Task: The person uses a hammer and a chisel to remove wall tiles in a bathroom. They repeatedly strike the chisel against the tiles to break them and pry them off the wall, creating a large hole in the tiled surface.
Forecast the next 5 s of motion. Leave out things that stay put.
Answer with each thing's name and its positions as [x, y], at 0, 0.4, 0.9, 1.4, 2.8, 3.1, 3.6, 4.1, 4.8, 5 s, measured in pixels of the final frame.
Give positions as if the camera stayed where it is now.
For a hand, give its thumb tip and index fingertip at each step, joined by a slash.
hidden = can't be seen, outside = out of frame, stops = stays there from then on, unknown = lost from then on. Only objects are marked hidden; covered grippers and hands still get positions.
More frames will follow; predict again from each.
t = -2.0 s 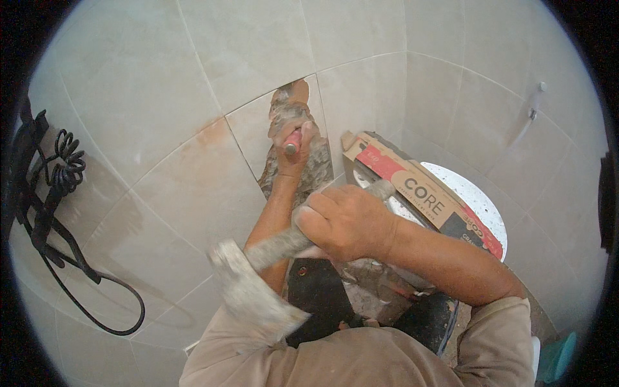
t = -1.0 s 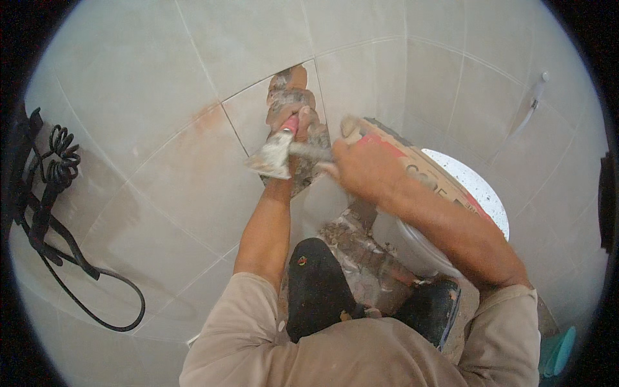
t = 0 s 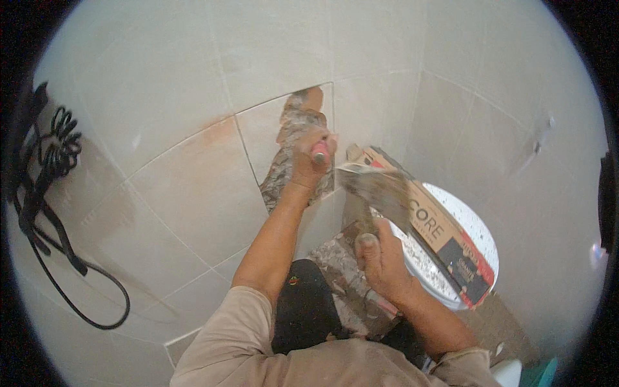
hatchet with wooden handle: [370, 203] [362, 176] [378, 165] [391, 180] [371, 173] [368, 217] [384, 247] [402, 260] [417, 234] [481, 194]
chisel with red handle: [320, 151] [336, 140] [345, 144] [344, 138] [343, 135] [310, 140] [333, 183] [381, 156] [373, 145] [367, 138]
left hand: [332, 138]/[327, 137] [346, 134]/[337, 136] [349, 139]/[340, 135] [349, 134]/[340, 134] [349, 136]/[341, 134] [326, 133]/[322, 133] [345, 175]/[341, 168] [390, 165]/[384, 151] [385, 149]/[368, 142] [378, 143]/[364, 139]
right hand: [360, 239]/[363, 224] [364, 200]/[365, 191] [370, 190]/[382, 186] [371, 203]/[371, 197] [365, 194]/[365, 181] [351, 242]/[353, 231] [373, 277]/[370, 277] [391, 282]/[385, 278] [412, 257]/[402, 259] [453, 225]/[431, 215]

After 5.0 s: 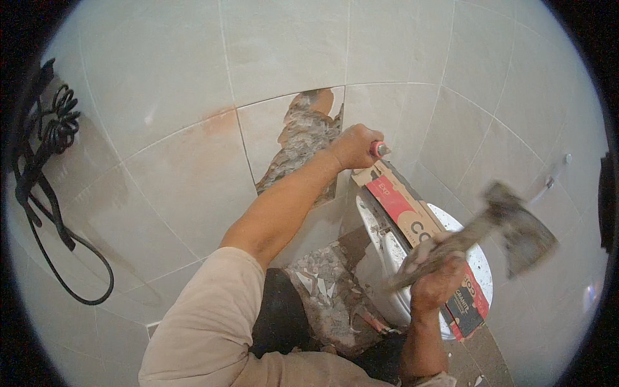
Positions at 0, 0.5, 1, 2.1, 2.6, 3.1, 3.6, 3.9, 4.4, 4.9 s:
hatchet with wooden handle: [488, 227] [514, 241] [475, 203] [452, 114] [477, 117] [391, 134] [403, 118] [392, 134] [405, 123] [439, 154]
chisel with red handle: [377, 149] [376, 148] [379, 139] [359, 105] [365, 108] [362, 107] [359, 107] [364, 111] [356, 117] [355, 116]
left hand: [387, 156]/[373, 149] [387, 152]/[373, 149] [384, 145]/[375, 142] [378, 121]/[360, 122] [378, 123]/[363, 124] [381, 125]/[364, 125] [377, 122]/[361, 124] [382, 127]/[365, 128] [373, 133]/[355, 133] [375, 128]/[357, 131]
right hand: [453, 257]/[432, 241] [444, 220]/[430, 213] [413, 206]/[409, 197] [429, 127]/[422, 130] [427, 123]/[421, 123] [397, 142]/[405, 145] [407, 135]/[406, 147] [395, 144]/[404, 148] [407, 142]/[407, 156] [422, 181]/[414, 188]

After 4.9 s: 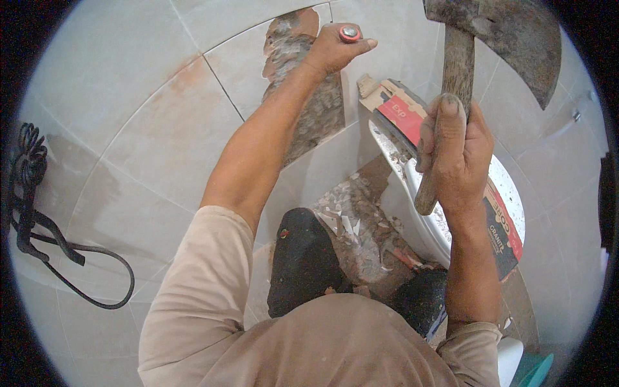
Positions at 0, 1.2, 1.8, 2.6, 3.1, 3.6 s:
hatchet with wooden handle: [462, 63] [434, 192] [409, 212] [428, 177] [477, 134] [500, 206]
chisel with red handle: [348, 34] [368, 146] [362, 126] [333, 104] stops
left hand: [375, 45]/[354, 50] [383, 153]/[371, 146] [379, 126]/[355, 122] [346, 93]/[329, 99] stops
right hand: [446, 96]/[436, 106] [418, 218]/[417, 209] [400, 241]/[398, 232] [410, 225]/[403, 207] [430, 168]/[409, 169] [426, 183]/[398, 169]

